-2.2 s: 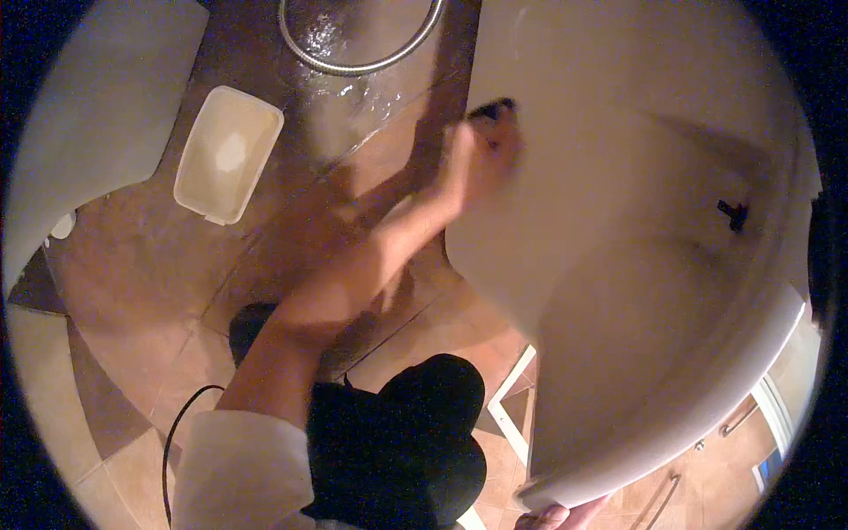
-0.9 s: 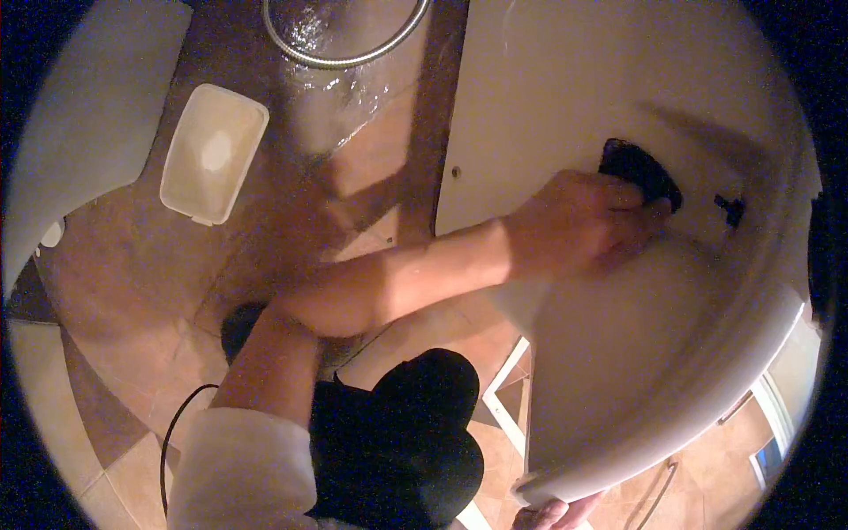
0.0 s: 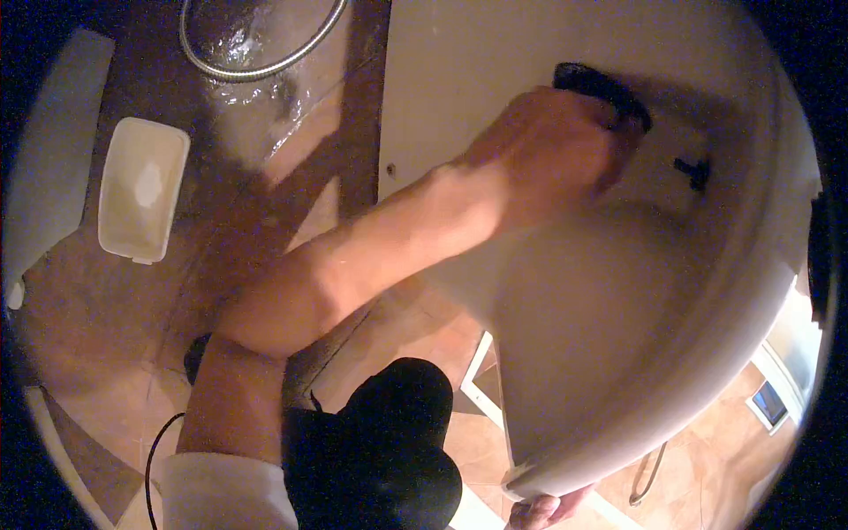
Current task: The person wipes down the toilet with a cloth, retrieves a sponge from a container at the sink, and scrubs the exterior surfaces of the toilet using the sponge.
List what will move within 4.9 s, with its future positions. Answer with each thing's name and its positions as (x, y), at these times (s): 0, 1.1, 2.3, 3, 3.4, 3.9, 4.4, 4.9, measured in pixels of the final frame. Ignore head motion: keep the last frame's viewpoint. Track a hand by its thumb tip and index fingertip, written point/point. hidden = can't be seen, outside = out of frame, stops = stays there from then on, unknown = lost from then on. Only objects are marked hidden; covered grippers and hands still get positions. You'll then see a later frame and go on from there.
black scouring sponge: (603, 93) (679, 191) (562, 35) (503, 266) (494, 169) (539, 274) (164, 200) (402, 332)
white rectangular plastic container: (143, 189) (143, 189) (143, 189) (143, 189) (143, 189) (143, 189) (143, 180) (376, 283)
left hand: (608, 159)/(615, 148) (620, 267)/(660, 246) (545, 115)/(586, 66) (492, 273)/(518, 237) (488, 218)/(508, 167) (503, 346)/(543, 312) (187, 237)/(185, 197) (335, 307)/(335, 285)
right hand: (544, 500)/(597, 441) (594, 498)/(636, 442) (600, 500)/(639, 447) (590, 505)/(629, 438) (623, 510)/(654, 431) (618, 510)/(661, 437) (621, 516)/(643, 475) (569, 442)/(574, 432)

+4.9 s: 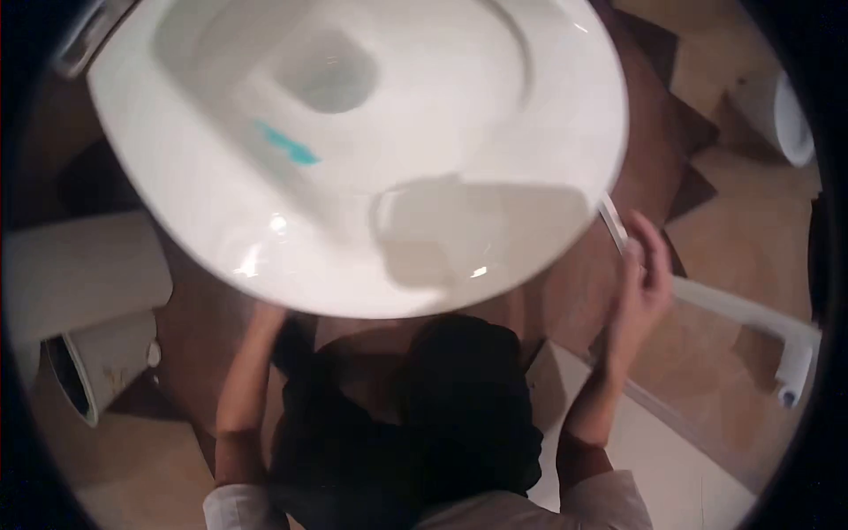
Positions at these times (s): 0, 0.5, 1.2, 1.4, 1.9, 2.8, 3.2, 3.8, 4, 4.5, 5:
black scouring sponge: (313, 226) (500, 220) (542, 127) (554, 99) (578, 33) (334, 25) outside outside outside outside outside
white rectangular plastic container: (339, 215) (500, 200) stops
left hand: (289, 243)/(284, 230) (479, 324)/(502, 283) unknown
right hand: (633, 242)/(636, 219) (472, 251)/(489, 222) (510, 161)/(513, 161) (572, 134)/(573, 135) (586, 53)/(572, 29) (338, 32)/(324, 25) outside outside outside outside outside

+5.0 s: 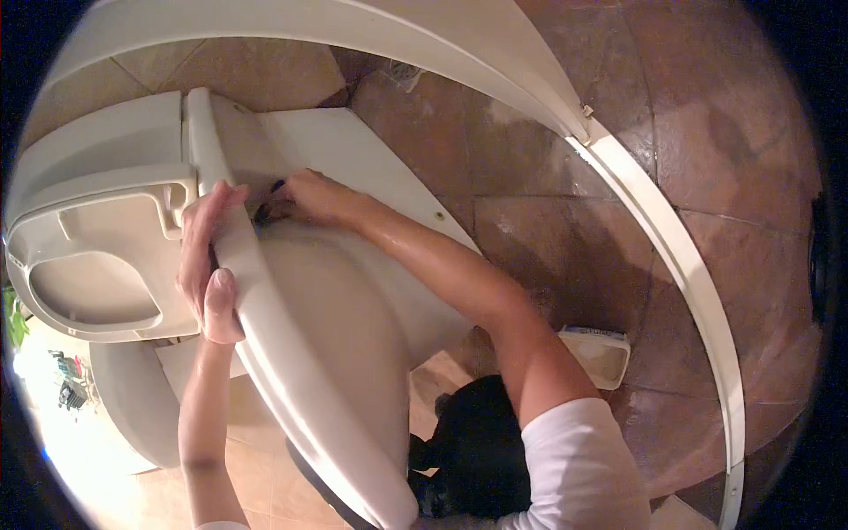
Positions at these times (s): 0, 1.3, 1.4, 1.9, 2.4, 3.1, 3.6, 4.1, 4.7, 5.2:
black scouring sponge: (269, 205) (311, 218) (312, 219) (353, 311) (272, 220) (278, 217) (376, 169) (403, 195) (404, 172) (413, 189)
left hand: (220, 274)/(217, 184) (215, 275)/(210, 182) (218, 275)/(213, 181) (214, 278)/(214, 185) (208, 270)/(201, 178) (212, 269)/(198, 175) (206, 271)/(196, 178) (214, 274)/(197, 179) (214, 276)/(192, 177) (212, 281)/(189, 178)
right hand: (277, 215)/(270, 210) (316, 227)/(309, 218) (313, 229)/(308, 223) (375, 336)/(349, 313) (277, 231)/(274, 226) (286, 226)/(282, 224) (373, 171)/(372, 167) (402, 193)/(405, 195) (403, 165)/(407, 169) (407, 181)/(411, 183)

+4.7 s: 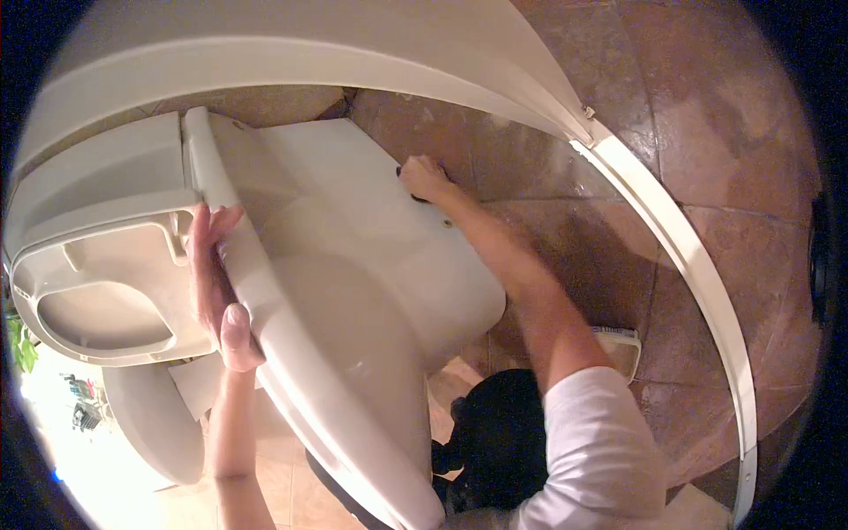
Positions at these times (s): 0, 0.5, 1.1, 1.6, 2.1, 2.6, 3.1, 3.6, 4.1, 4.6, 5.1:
black scouring sponge: (408, 182) (419, 199) (435, 181) (381, 193) (393, 182) (403, 173) (378, 187) (336, 214) (306, 232) (352, 208) (356, 222)
left hand: (233, 309)/(199, 207) (232, 315)/(196, 207) (248, 314)/(211, 204) (236, 312)/(207, 199) (238, 310)/(206, 201) (243, 309)/(213, 196) (247, 315)/(212, 199) (246, 311)/(214, 198) (238, 312)/(204, 198) stops
right hand: (407, 175)/(412, 178) (412, 191)/(416, 192) (437, 200)/(438, 197) (391, 199)/(379, 192) (413, 101)/(417, 84) (418, 181)/(415, 179) (386, 203)/(379, 191) (341, 233)/(341, 212) (313, 242)/(299, 227) (353, 222)/(349, 208) (360, 235)/(354, 217)

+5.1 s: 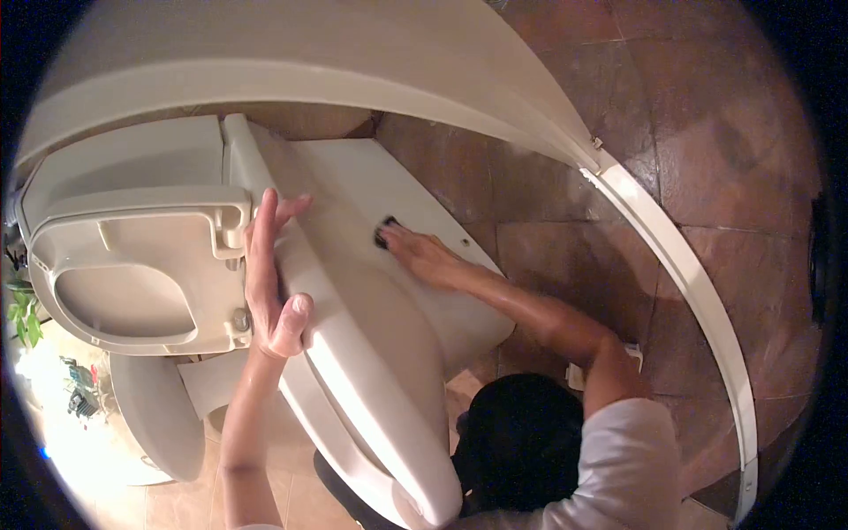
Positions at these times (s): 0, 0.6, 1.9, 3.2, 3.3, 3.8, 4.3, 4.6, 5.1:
black scouring sponge: (388, 233) (335, 232) (430, 299) (420, 197) (369, 210) (422, 202) (419, 223) (421, 190) (430, 195)
right hand: (393, 245)/(385, 229) (343, 260)/(327, 241) (451, 316)/(415, 299) (398, 196)/(396, 196) (376, 210)/(370, 203) (415, 204)/(412, 197) (412, 235)/(411, 223) (401, 194)/(406, 188) (418, 201)/(422, 195)

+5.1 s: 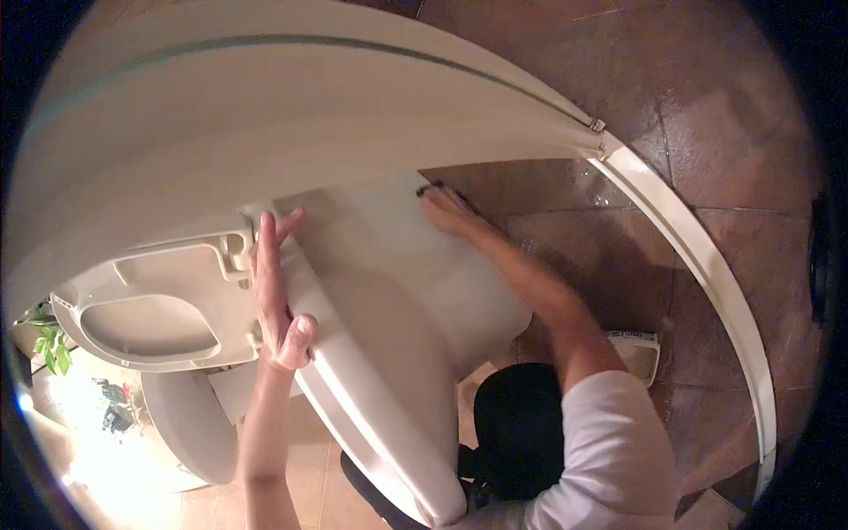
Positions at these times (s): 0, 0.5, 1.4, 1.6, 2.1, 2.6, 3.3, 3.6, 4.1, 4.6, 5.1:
black scouring sponge: (435, 193) (451, 210) hidden hidden hidden hidden (443, 238) (434, 235) (397, 203) (363, 174) (333, 150)
left hand: (308, 324)/(263, 218) (312, 322)/(263, 213) (295, 331)/(276, 267) (293, 337)/(277, 278) (300, 335)/(285, 278) (295, 332)/(280, 275) (295, 302)/(253, 220) (256, 306)/(210, 264) (233, 246)/(194, 207) (233, 238)/(208, 192) (223, 243)/(195, 191)
right hand: (422, 201)/(427, 193) (445, 221)/(447, 210) (409, 206)/(407, 197) (422, 211)/(418, 202) (448, 227)/(442, 219) (452, 228)/(446, 221) (457, 269)/(455, 249) (430, 256)/(430, 228) (390, 219)/(394, 211) (418, 201)/(418, 195) (382, 193)/(382, 188)

